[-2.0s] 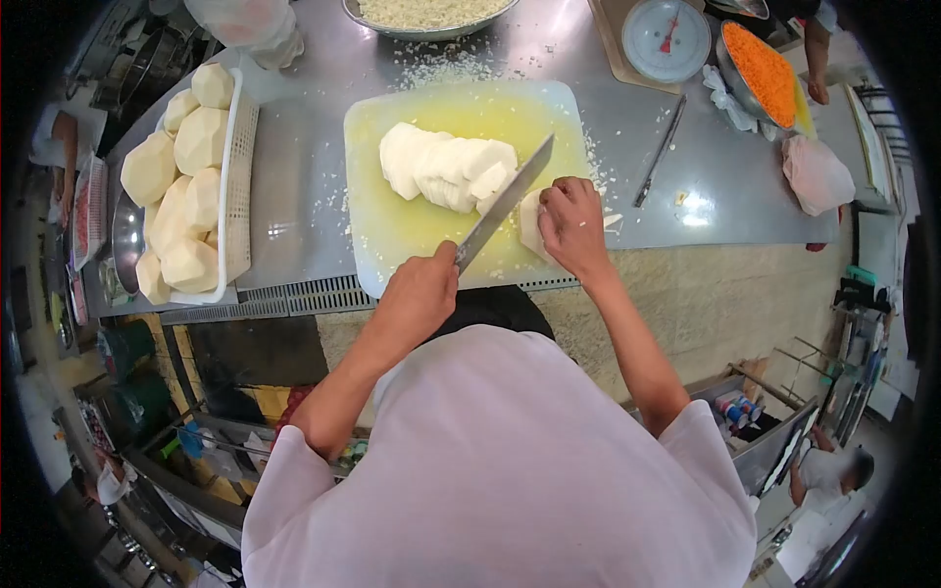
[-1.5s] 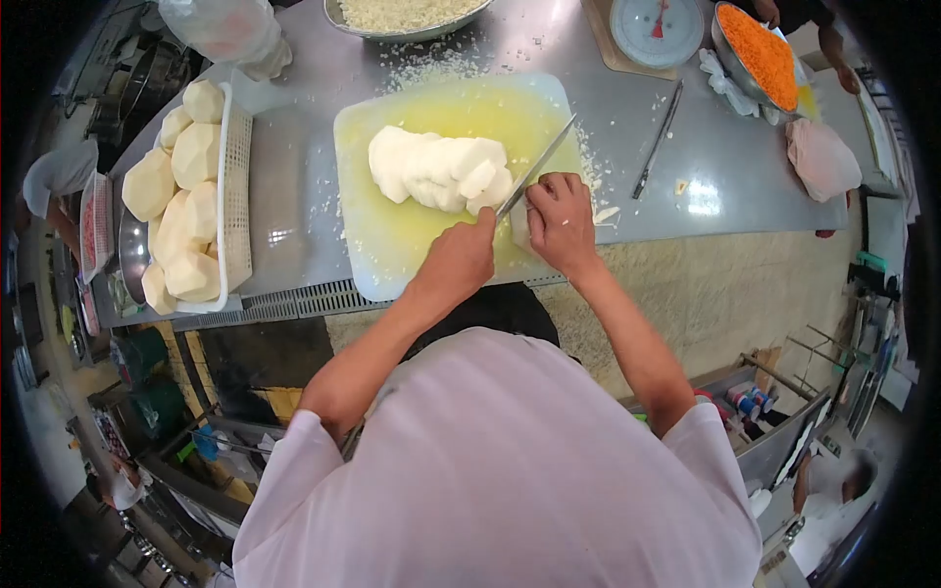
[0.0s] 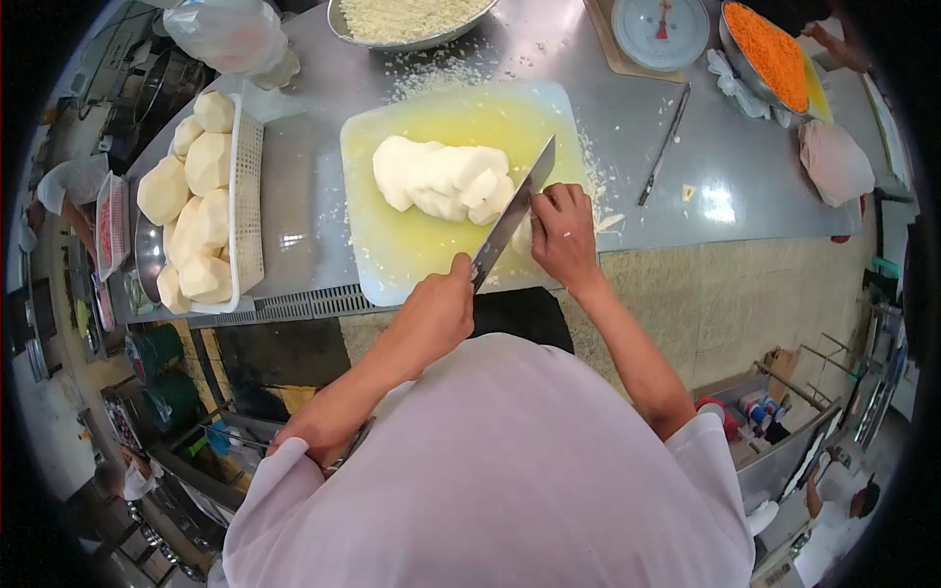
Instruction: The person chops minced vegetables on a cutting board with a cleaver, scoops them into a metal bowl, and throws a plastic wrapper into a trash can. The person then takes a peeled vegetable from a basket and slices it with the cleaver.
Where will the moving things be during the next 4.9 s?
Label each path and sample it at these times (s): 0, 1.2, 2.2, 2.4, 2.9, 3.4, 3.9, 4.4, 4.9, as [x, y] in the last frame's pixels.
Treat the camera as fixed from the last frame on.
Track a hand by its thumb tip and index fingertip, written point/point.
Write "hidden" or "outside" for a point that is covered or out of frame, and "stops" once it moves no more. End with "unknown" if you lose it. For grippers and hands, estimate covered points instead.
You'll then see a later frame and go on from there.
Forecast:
steel cleaver: [515, 212] [519, 210] [532, 202] [547, 175] [553, 178] [557, 171] [554, 176] [554, 183] [564, 175]
left hand: [467, 292]/[465, 273] [476, 293]/[471, 274] [495, 284]/[486, 270] [505, 246]/[502, 230] [505, 253]/[501, 240] [510, 253]/[510, 237] [509, 254]/[507, 235] [512, 253]/[506, 240] [520, 252]/[517, 236]
right hand: [541, 217]/[537, 207] [547, 214]/[541, 203] [549, 213]/[543, 202] [552, 218]/[548, 205] [550, 216]/[545, 202] [552, 216]/[548, 202] [555, 219]/[550, 204] stops

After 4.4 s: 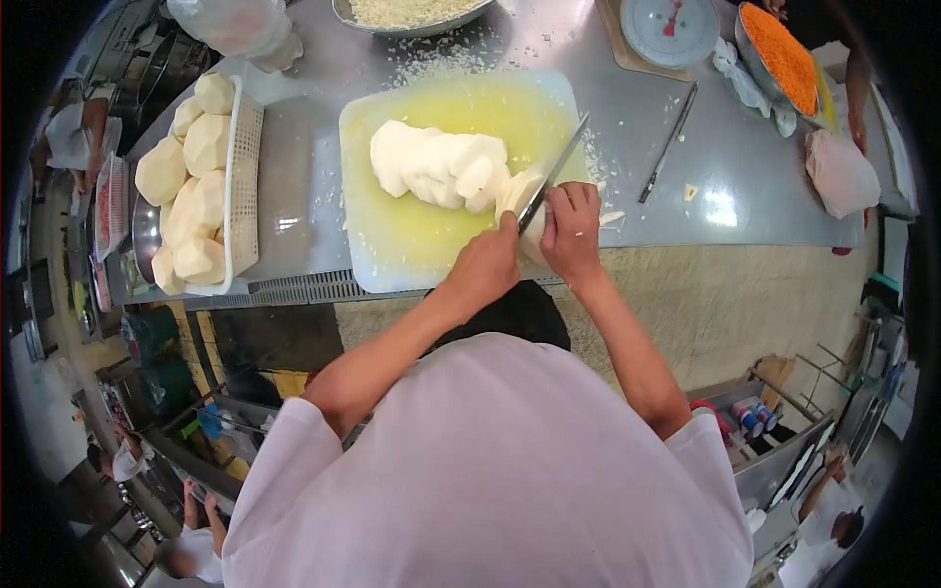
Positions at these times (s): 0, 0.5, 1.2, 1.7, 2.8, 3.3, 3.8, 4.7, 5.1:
steel cleaver: [553, 175] [563, 167] [534, 168] [580, 383] [523, 476] [567, 373] [567, 240] [656, 416] [602, 370]
left hand: [507, 244]/[501, 230] [515, 243]/[513, 227] [483, 246]/[493, 226] [477, 375]/[498, 373] [435, 469]/[450, 466] [454, 385]/[471, 380] [468, 310]/[482, 292] [574, 410]/[579, 407] [504, 367]/[517, 361]
right hand: [554, 211]/[549, 194] [557, 208]/[554, 199] [562, 261]/[572, 238] [531, 499]/[534, 505] [476, 554]/[474, 558] [512, 492]/[511, 499] [555, 400]/[555, 405] [604, 511]/[608, 515] [550, 478]/[552, 483]

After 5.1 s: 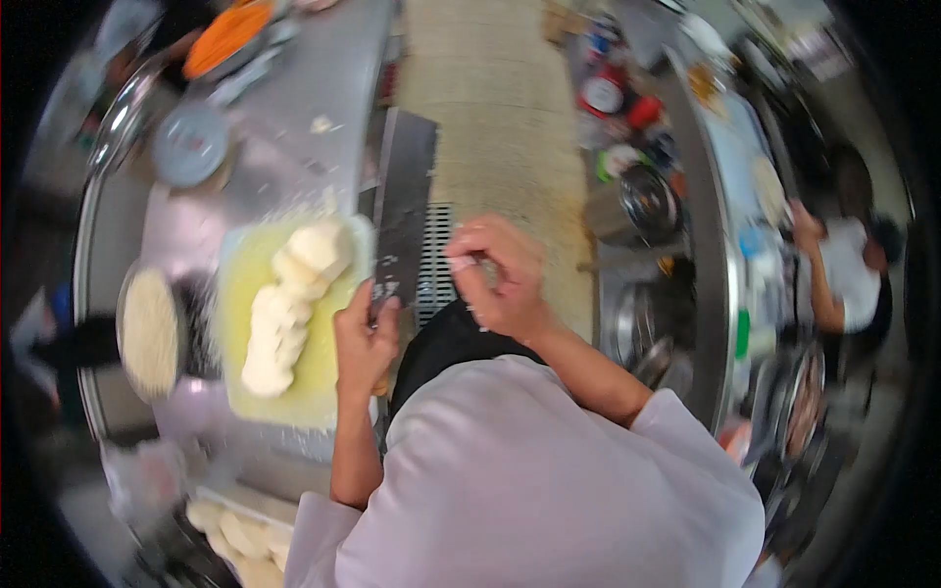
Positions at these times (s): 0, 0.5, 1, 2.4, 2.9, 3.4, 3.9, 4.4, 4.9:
steel cleaver: [401, 207] [252, 327] [250, 304] [256, 315] [285, 289] [277, 252] [277, 240] [285, 237] [287, 228]
left hand: [394, 302]/[391, 289] [299, 377]/[290, 367] [300, 333]/[294, 332] [301, 359]/[293, 351] [329, 363]/[315, 353] [321, 314]/[311, 315] [318, 297]/[305, 294] [325, 290]/[312, 291] [333, 282]/[323, 284]
right hand: [460, 253]/[456, 250] [316, 256]/[316, 245] [325, 271]/[305, 225] [353, 248]/[317, 267] [307, 247]/[293, 249] [312, 242]/[298, 246] stops

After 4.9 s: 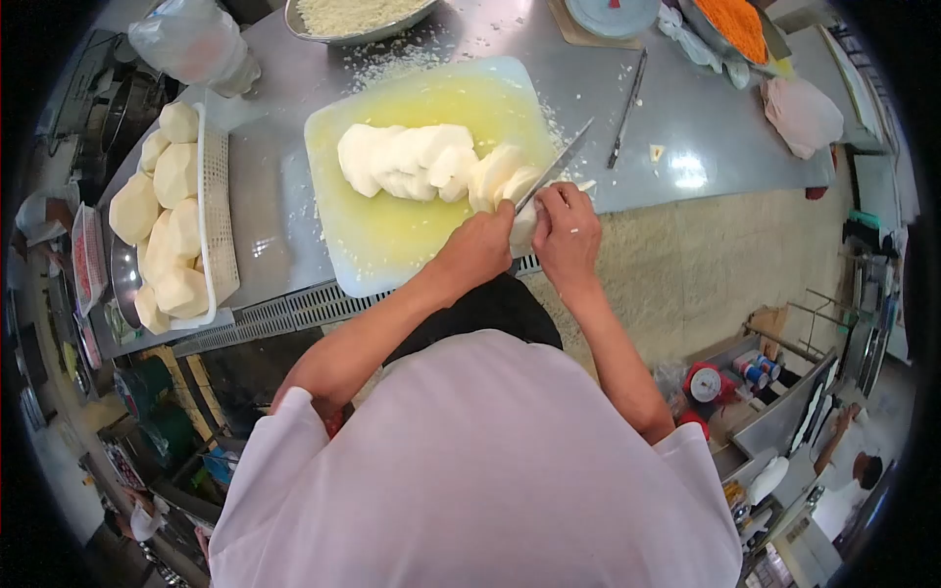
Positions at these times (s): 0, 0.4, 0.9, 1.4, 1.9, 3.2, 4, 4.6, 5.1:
steel cleaver: [553, 168] [534, 199] [534, 193] [547, 189] [557, 192] [553, 205] [554, 208] [561, 198] [550, 202]
peeled white root vegetable: [531, 223] [535, 225] [535, 223] [539, 223] [545, 230] [546, 235] [547, 237] [551, 233] [544, 230]
left hand: [501, 238]/[496, 226] [471, 282]/[469, 266] [470, 278]/[461, 262] [488, 261]/[486, 243] [499, 259]/[498, 242] [489, 289]/[483, 270] [491, 290]/[485, 273] [501, 266]/[502, 250] [498, 266]/[497, 248]
right hand: [548, 209]/[542, 197] [553, 212]/[550, 198] [554, 212]/[549, 198] [558, 215]/[554, 203] [562, 217]/[562, 207] [565, 219]/[567, 213] [567, 229]/[565, 213] [563, 233]/[564, 215] [567, 246]/[550, 222]

